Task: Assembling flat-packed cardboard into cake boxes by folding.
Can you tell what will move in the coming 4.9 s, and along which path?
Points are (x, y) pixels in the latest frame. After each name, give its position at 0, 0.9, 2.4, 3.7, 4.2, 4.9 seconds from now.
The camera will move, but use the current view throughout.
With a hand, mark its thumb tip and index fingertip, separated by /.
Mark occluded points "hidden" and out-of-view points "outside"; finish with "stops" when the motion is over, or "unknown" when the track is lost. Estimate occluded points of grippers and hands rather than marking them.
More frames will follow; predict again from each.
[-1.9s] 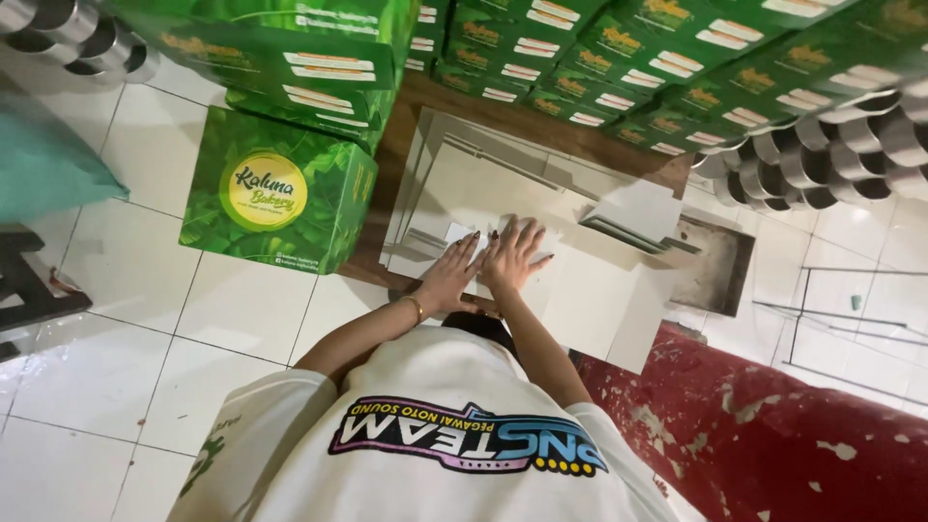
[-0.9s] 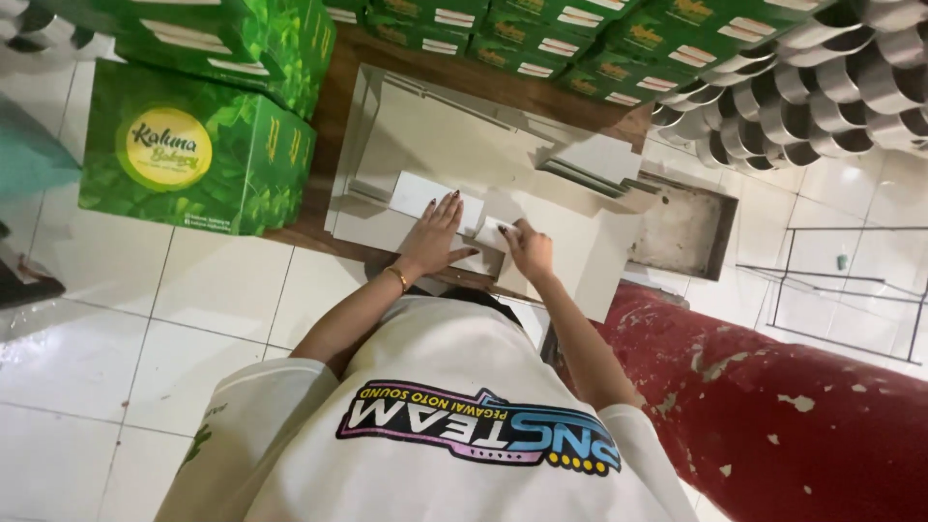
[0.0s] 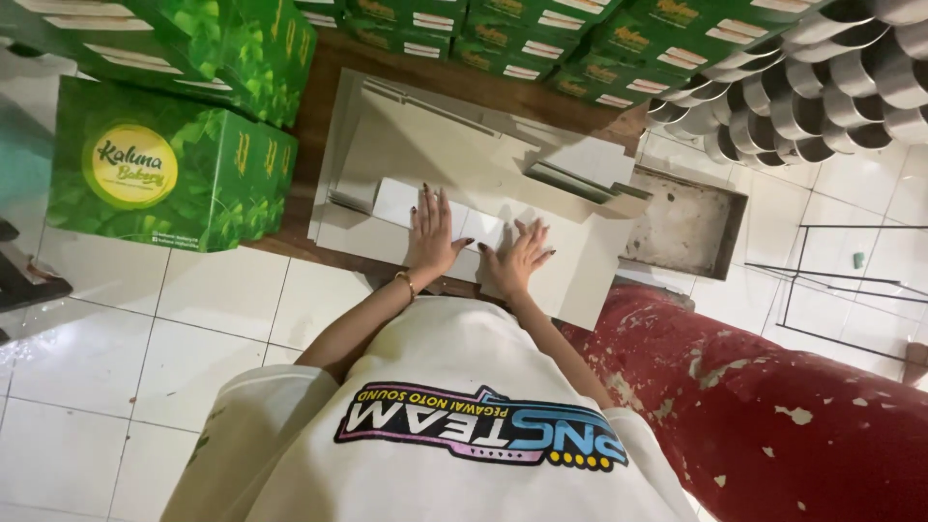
green and white cardboard cake box: (478, 206) (474, 194) (462, 202) (449, 211) (457, 208) (470, 199)
left hand: (473, 241)/(444, 193) (473, 240)/(496, 217) (494, 266)/(476, 212) (510, 297)/(527, 266) (513, 306)/(530, 273) (487, 238)/(485, 197)
right hand: (483, 248)/(522, 224) (520, 286)/(522, 260) (520, 237)/(538, 227) (563, 268)/(565, 245) (552, 251)/(564, 237) (586, 259)/(614, 251)

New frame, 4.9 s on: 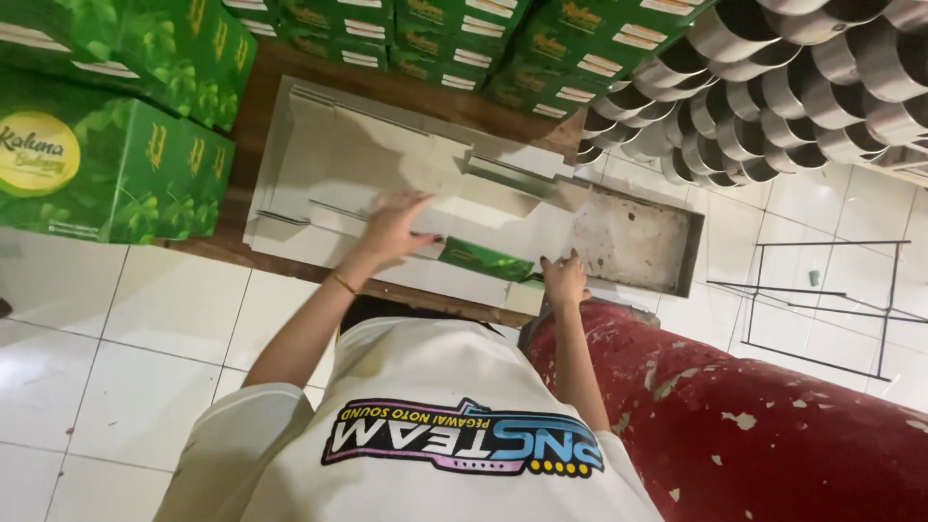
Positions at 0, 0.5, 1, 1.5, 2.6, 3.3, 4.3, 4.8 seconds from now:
green and white cardboard cake box: (423, 200) (421, 202) (415, 199) (419, 210) (438, 197) (487, 242) (524, 208) (542, 216)
left hand: (438, 237)/(434, 196) (389, 267)/(399, 251) (383, 278)/(394, 249) (405, 264)/(401, 265) (468, 234)/(470, 227) (397, 166)/(390, 99) (431, 225)/(427, 222) (440, 262)/(430, 266)
right hand: (542, 258)/(570, 251) (548, 255)/(570, 252) (541, 249)/(546, 247) (549, 265)/(539, 256) (504, 224)/(477, 221) (554, 282)/(538, 270) (452, 308)/(469, 272) (460, 272)/(465, 272)

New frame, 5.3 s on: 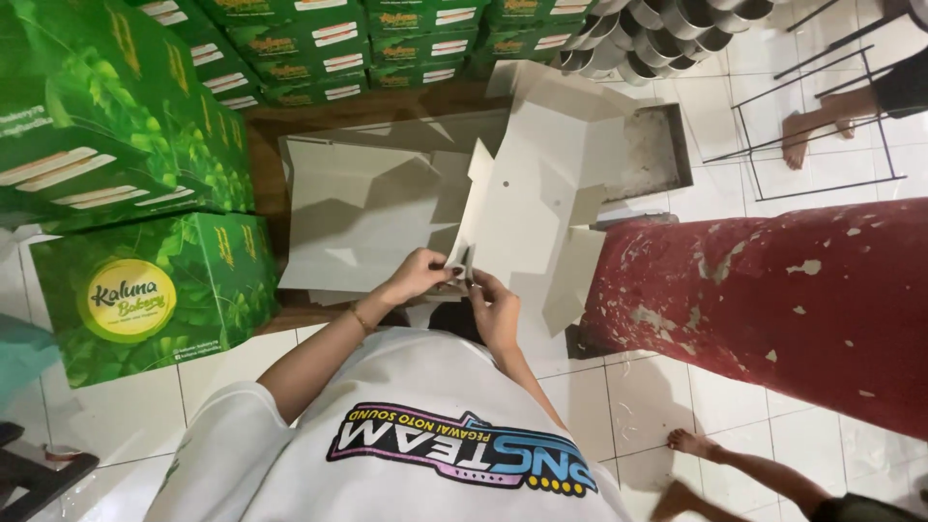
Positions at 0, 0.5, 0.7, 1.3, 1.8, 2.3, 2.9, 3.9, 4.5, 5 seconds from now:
green and white cardboard cake box: (539, 196) (516, 200) (513, 203) (516, 202) (501, 193) (498, 185) (500, 185) (497, 183) (490, 197) (507, 208)
left hand: (459, 268)/(454, 277) (441, 275)/(434, 277) (446, 283)/(430, 268) (423, 274)/(413, 270) (409, 245)/(395, 221) (451, 282)/(461, 268) (449, 284)/(461, 258) (467, 297)/(464, 262) (437, 293)/(440, 292) (516, 204)/(525, 194)
right hand: (474, 285)/(475, 269) (448, 293)/(442, 279) (440, 287)/(439, 279) (445, 280)/(439, 271) (485, 304)/(473, 302) (476, 280)/(471, 284) (470, 275)/(462, 277) (473, 274)/(463, 277) (491, 233)/(531, 231) (507, 264)/(522, 252)

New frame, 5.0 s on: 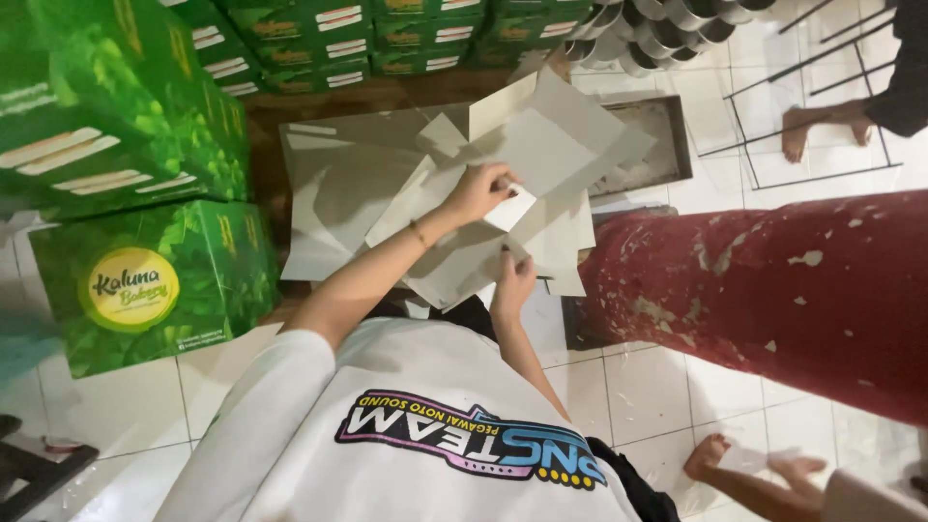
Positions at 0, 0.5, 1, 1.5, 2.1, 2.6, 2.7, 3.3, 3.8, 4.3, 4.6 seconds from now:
green and white cardboard cake box: (500, 196) (494, 185) (475, 194) (451, 210) (441, 205) (443, 199) (441, 203) (428, 219) (474, 207) (513, 195) (523, 184)
left hand: (510, 191)/(519, 181) (503, 252)/(512, 239) (492, 256)/(508, 246) (499, 260)/(498, 251) (490, 265)/(497, 248) (476, 262)/(479, 255) (482, 261)/(488, 249) (478, 271)/(488, 258) (477, 250)/(482, 253) (450, 206)/(405, 154) (451, 195)/(390, 158)
right hand: (501, 252)/(516, 241) (516, 251)/(513, 248) (510, 252)/(500, 255) (506, 258)/(505, 250) (506, 255)/(509, 258) (500, 254)/(503, 259) (500, 256)/(503, 260) (498, 257)/(490, 251) (495, 256)/(505, 247) (525, 244)/(529, 244) (544, 233)/(546, 228)

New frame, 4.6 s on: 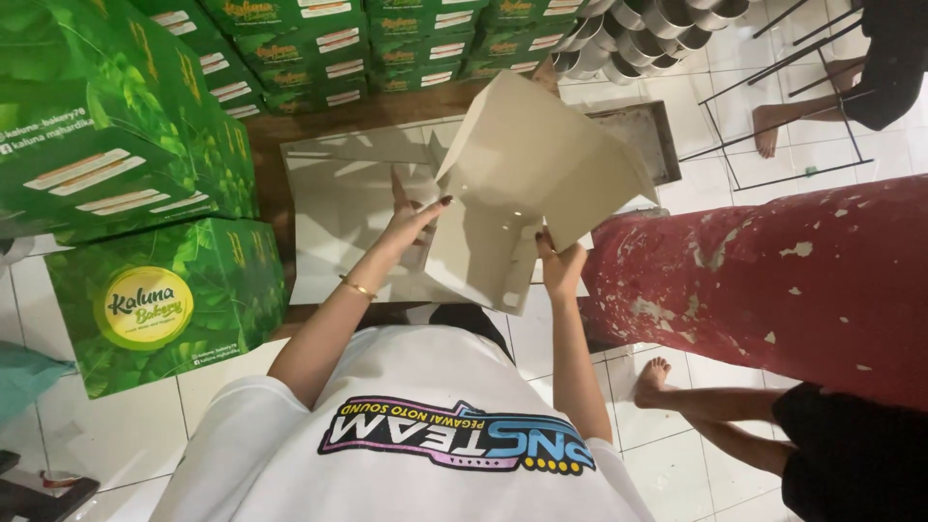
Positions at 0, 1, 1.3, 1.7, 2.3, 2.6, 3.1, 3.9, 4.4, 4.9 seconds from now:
green and white cardboard cake box: (519, 191) (514, 203) (513, 198) (501, 208) (480, 206) (486, 204) (487, 212) (467, 247) (452, 221) (465, 227)
left hand: (449, 204)/(387, 170) (466, 249)/(455, 211) (452, 258)/(453, 230) (421, 232)/(419, 222) (417, 220)/(413, 221) (412, 209)/(412, 210) (422, 210)/(411, 207) (431, 240)/(413, 193) (462, 219)/(409, 162) (483, 231)/(451, 175)
right hand: (542, 239)/(544, 234) (471, 227)/(490, 215) (475, 195)/(475, 196) (447, 222)/(450, 217) (426, 223)/(430, 217) (423, 225)/(429, 219) (434, 217)/(429, 206) (425, 214)/(421, 207) (455, 222)/(459, 227) (492, 182)/(490, 180)

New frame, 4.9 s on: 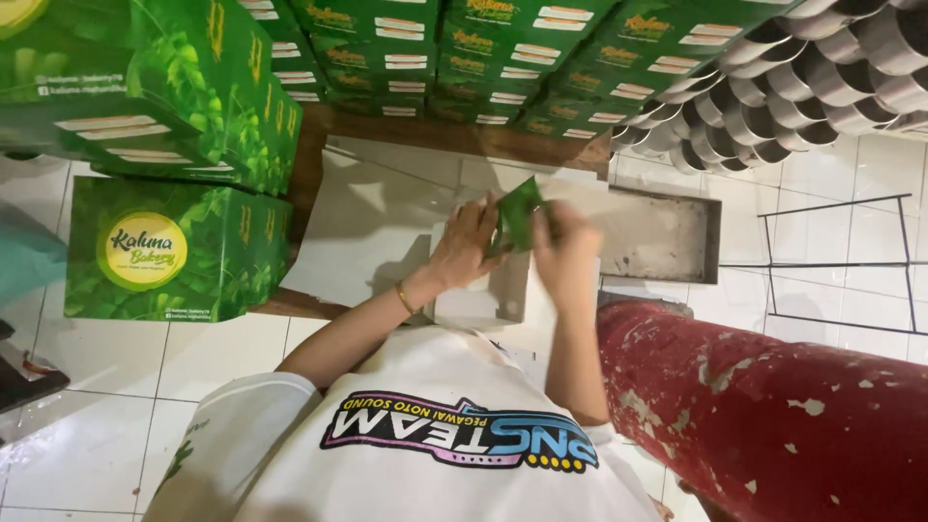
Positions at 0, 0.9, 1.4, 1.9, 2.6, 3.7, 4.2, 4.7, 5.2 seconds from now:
green and white cardboard cake box: (493, 249) (507, 240) (507, 238) (495, 250) (446, 216) (429, 213) (428, 224) (431, 217) (441, 220)
left hand: (507, 257)/(491, 196) (464, 233)/(462, 225) (474, 243)/(460, 221) (443, 227)/(444, 194) (405, 163)/(404, 143) (458, 256)/(469, 242) (477, 253)/(480, 224) (479, 246)/(480, 227) (409, 225)/(376, 190)
right hand: (534, 215)/(531, 212) (490, 250)/(497, 248) (488, 239)/(494, 224) (465, 229)/(464, 217) (502, 262)/(529, 235) (495, 248)/(499, 241) (502, 256)/(504, 247) (490, 274)/(494, 241) (503, 237)/(541, 195)

